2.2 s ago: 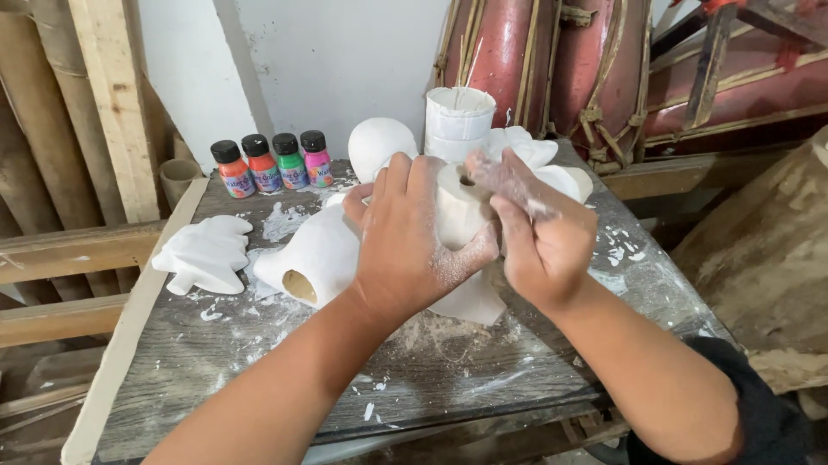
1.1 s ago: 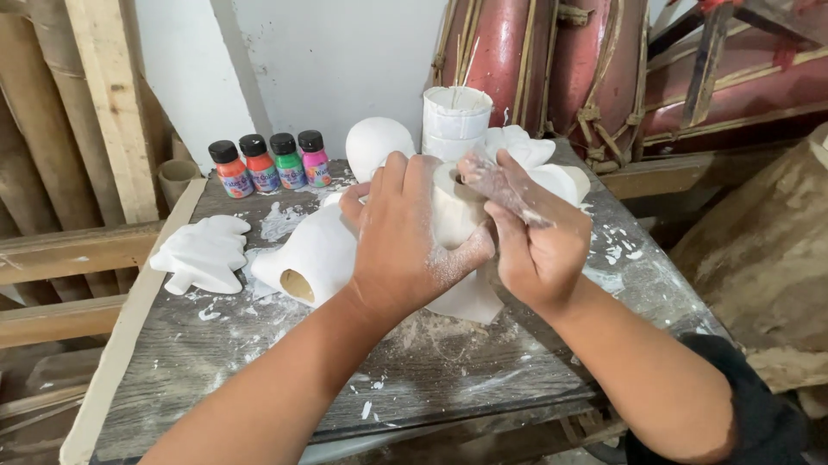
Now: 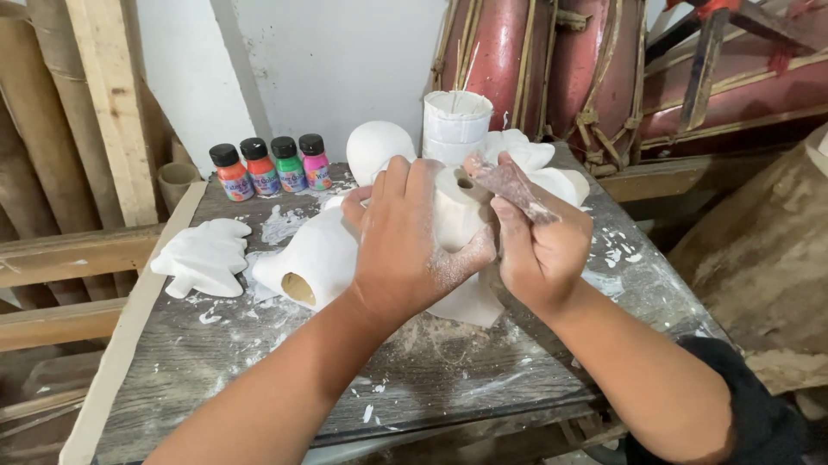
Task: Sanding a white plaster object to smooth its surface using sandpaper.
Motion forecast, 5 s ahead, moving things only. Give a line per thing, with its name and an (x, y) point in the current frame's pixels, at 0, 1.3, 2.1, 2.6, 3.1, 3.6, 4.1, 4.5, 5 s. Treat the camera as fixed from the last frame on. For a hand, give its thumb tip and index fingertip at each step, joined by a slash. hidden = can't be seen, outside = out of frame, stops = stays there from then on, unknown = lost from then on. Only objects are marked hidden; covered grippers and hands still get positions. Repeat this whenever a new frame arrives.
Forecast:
reddish-brown sandpaper: (512, 189) (517, 184) (513, 173) (515, 175) (513, 165) (518, 168) (515, 161) (508, 161) (506, 173)
left hand: (489, 235)/(441, 186) (493, 235)/(444, 184) (498, 243)/(446, 185) (496, 242)/(446, 188) (492, 236)/(447, 183) (494, 235)/(448, 183) (491, 229)/(435, 150) (487, 237)/(454, 180) (488, 233)/(450, 180)
right hand: (505, 197)/(484, 170) (510, 194)/(486, 167) (506, 185)/(479, 156) (507, 188)/(482, 156) (507, 179)/(479, 157) (506, 181)/(477, 154) (504, 178)/(480, 151) (500, 173)/(475, 151) (498, 184)/(477, 160)

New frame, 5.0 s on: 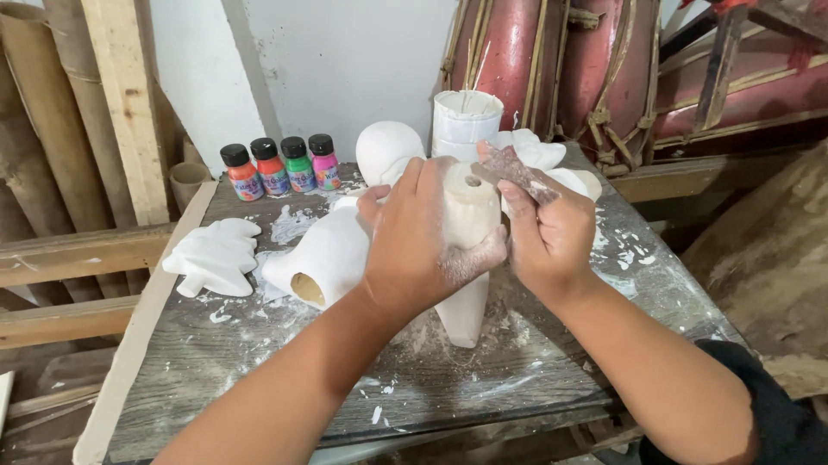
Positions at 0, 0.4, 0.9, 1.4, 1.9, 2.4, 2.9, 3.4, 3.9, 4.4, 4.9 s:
reddish-brown sandpaper: (517, 173) (513, 174) (514, 166) (514, 166) (503, 198) (509, 202) (517, 186) (517, 176) (511, 177) (508, 177) (513, 149)
left hand: (499, 234)/(460, 180) (500, 233)/(459, 183) (498, 240)/(459, 183) (496, 231)/(459, 184) (498, 227)/(455, 189) (504, 232)/(460, 187) (502, 232)/(459, 182) (496, 227)/(459, 181) (503, 237)/(456, 182) (498, 231)/(456, 185) (485, 225)/(444, 137)
right hand: (510, 184)/(488, 160) (509, 188)/(486, 166) (507, 178)/(490, 151) (507, 180)/(497, 189) (499, 209)/(475, 184) (504, 215)/(483, 191) (511, 199)/(500, 168) (508, 188)/(487, 166) (505, 190)/(494, 161) (501, 191)/(492, 176) (507, 164)/(499, 176)

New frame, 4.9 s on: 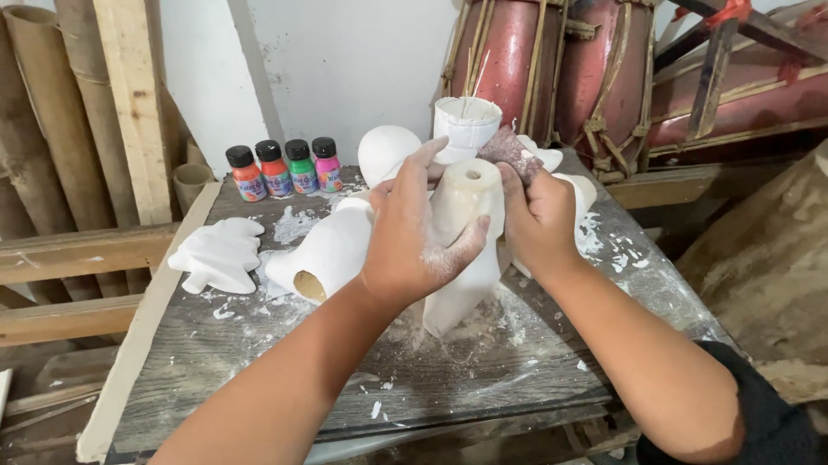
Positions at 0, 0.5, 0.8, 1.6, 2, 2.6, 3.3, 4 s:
white plaster torso-shaped piece with small hole: (462, 238) (467, 232) (472, 235) (475, 240) stops
reddish-brown sandpaper: (511, 152) (526, 150) (526, 150) (516, 193) (521, 184) (525, 181) (525, 192) (533, 176)
left hand: (484, 225)/(444, 140) (502, 227)/(455, 172) (514, 249)/(459, 171) (505, 246)/(468, 189) (510, 247)/(465, 181) (513, 252)/(469, 176) stops
right hand: (505, 167)/(497, 179) (516, 163)/(534, 201) (521, 161)/(539, 198) (513, 203)/(484, 187) (514, 193)/(493, 171) (516, 189)/(511, 152) (515, 210)/(496, 185) (525, 188)/(497, 160)

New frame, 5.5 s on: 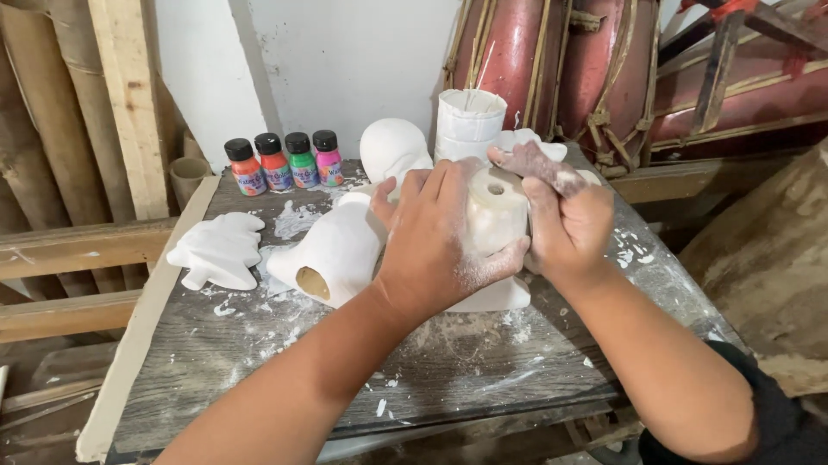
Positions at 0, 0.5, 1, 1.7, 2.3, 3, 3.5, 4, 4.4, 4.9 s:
reddish-brown sandpaper: (538, 167) (540, 170) (532, 195) (540, 163) (540, 163) (547, 190) (549, 178) (548, 180) (546, 166) (557, 185)
right hand: (529, 178)/(506, 159) (533, 180)/(507, 157) (523, 206)/(498, 183) (533, 175)/(505, 153) (530, 173)/(503, 153) (539, 204)/(509, 170) (540, 189)/(507, 163) (541, 193)/(521, 173) (539, 179)/(503, 158) (551, 198)/(537, 194)

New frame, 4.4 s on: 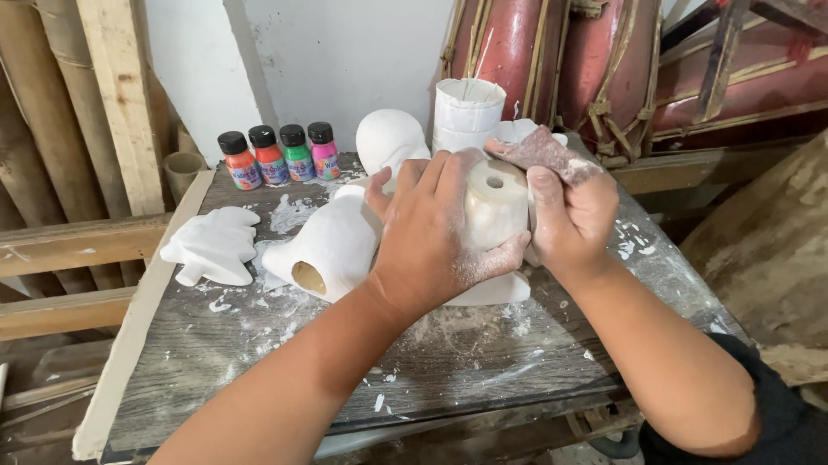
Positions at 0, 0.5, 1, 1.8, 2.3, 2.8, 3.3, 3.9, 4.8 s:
reddish-brown sandpaper: (545, 155) (555, 175) (558, 160) (549, 160) (565, 159) (559, 154) (568, 153) (550, 151) (544, 151)
left hand: (521, 249)/(477, 166) (522, 245)/(475, 167) (523, 248)/(479, 163) (523, 245)/(477, 166) (535, 264)/(482, 169) (528, 256)/(482, 164) (529, 251)/(477, 163) (527, 255)/(485, 163) (531, 264)/(484, 162)
right hand: (537, 168)/(500, 147) (550, 188)/(535, 185) (543, 173)/(505, 151) (534, 175)/(499, 154) (557, 173)/(523, 151) (547, 167)/(512, 148) (559, 169)/(530, 148) (539, 167)/(503, 147) (534, 168)/(508, 150)

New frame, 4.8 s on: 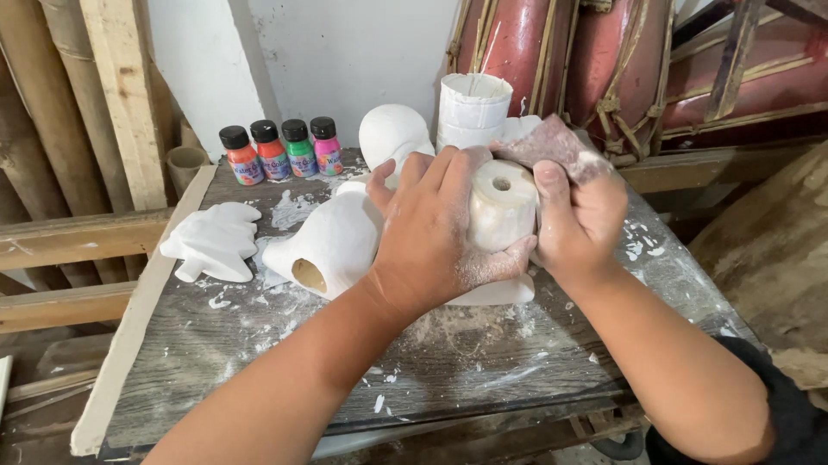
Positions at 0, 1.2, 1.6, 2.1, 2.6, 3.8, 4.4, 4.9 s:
white plaster torso-shaped piece with small hole: (495, 234) (488, 226) (477, 222) (468, 212) stops
reddish-brown sandpaper: (552, 149) (553, 144) (550, 128) (511, 142) (534, 156) (527, 148) (518, 148) (514, 153)
left hand: (537, 266)/(489, 159) (537, 237)/(479, 151) (516, 221)/(467, 143) (498, 212)/(458, 143) (499, 215)/(461, 147) (503, 220)/(462, 147) stops
right hand: (541, 166)/(514, 147) (554, 164)/(527, 149) (547, 145)/(560, 200) (514, 161)/(521, 202) (539, 173)/(546, 233) (531, 167)/(537, 216) (519, 169)/(524, 212) (514, 169)/(514, 210)

